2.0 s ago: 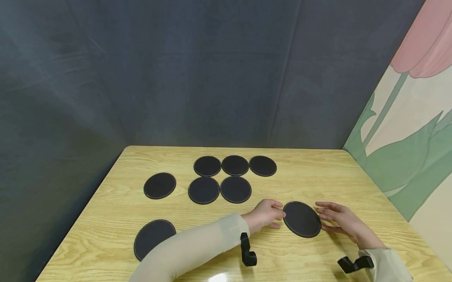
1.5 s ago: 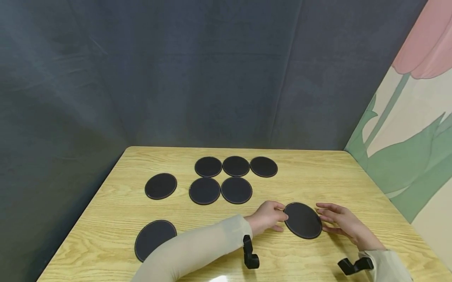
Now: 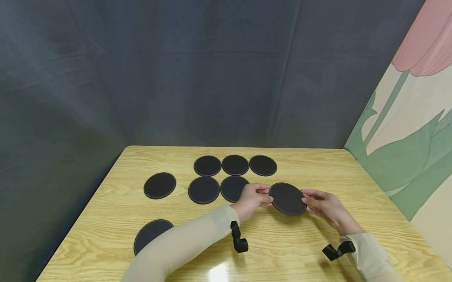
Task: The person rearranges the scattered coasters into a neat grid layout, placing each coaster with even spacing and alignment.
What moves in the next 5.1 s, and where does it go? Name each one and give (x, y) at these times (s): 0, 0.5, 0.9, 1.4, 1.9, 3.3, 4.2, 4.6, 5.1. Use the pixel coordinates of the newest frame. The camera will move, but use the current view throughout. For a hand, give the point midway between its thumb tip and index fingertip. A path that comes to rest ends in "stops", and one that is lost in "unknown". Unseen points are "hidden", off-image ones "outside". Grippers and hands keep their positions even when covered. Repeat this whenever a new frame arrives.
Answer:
round black coaster: (288, 199) (280, 192) (277, 189) (273, 185) (270, 188) stops
left hand: (278, 193) (271, 186) (268, 184) (264, 180) (262, 183) (261, 184) stops
right hand: (306, 194) (299, 189) (297, 186) (292, 183) (287, 187) stops

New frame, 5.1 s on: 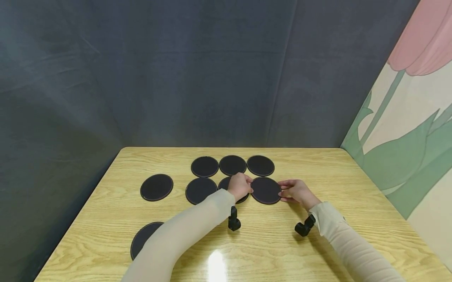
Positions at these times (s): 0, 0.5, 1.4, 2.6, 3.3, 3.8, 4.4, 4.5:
left hand: (259, 187) (259, 186) (258, 182) (205, 160) (159, 167) (148, 174) (146, 181) (147, 181)
right hand: (283, 190) (283, 190) (287, 184) (232, 174) (197, 174) (179, 176) (173, 177) (173, 178)

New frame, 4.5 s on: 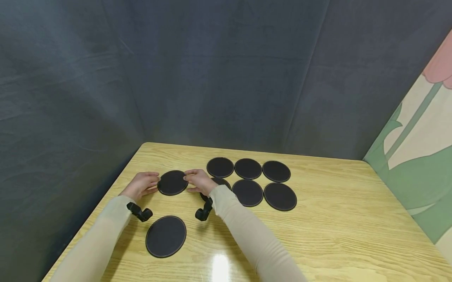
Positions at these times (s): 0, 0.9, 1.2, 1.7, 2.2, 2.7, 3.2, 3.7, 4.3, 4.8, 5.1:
round black coaster: (173, 183) (177, 179) (181, 178) (192, 179) (203, 189) (208, 201) (211, 212) (212, 220) (212, 222) stops
left hand: (164, 176) (169, 175) (173, 173) (184, 175) (194, 184) (199, 196) (202, 207) (204, 214) (204, 218) stops
right hand: (189, 175) (195, 172) (199, 173) (211, 173) (223, 184) (228, 196) (230, 210) (232, 216) stops

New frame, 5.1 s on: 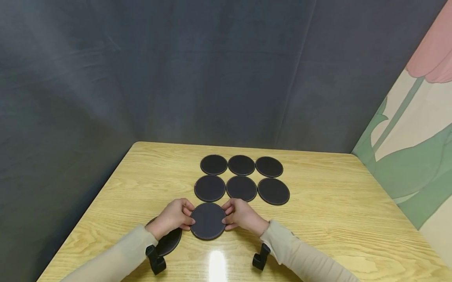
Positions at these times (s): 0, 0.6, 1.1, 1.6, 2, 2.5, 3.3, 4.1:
left hand: (200, 217) (200, 218) (200, 217) (200, 218) (200, 216) (191, 204) (161, 212) (154, 223)
right hand: (227, 216) (227, 218) (227, 218) (227, 218) (227, 215) (216, 203) (185, 214) (179, 225)

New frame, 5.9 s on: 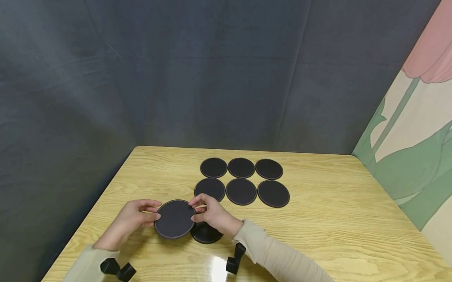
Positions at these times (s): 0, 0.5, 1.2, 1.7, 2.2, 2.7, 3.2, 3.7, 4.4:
round black coaster: (175, 219) (186, 209) (211, 200) (229, 203) (240, 211) (244, 219) (244, 222) stops
left hand: (166, 210) (178, 202) (201, 193) (219, 196) (230, 202) (235, 211) (236, 215) stops
right hand: (195, 212) (208, 203) (231, 194) (249, 197) (259, 206) (263, 214) (263, 217) stops

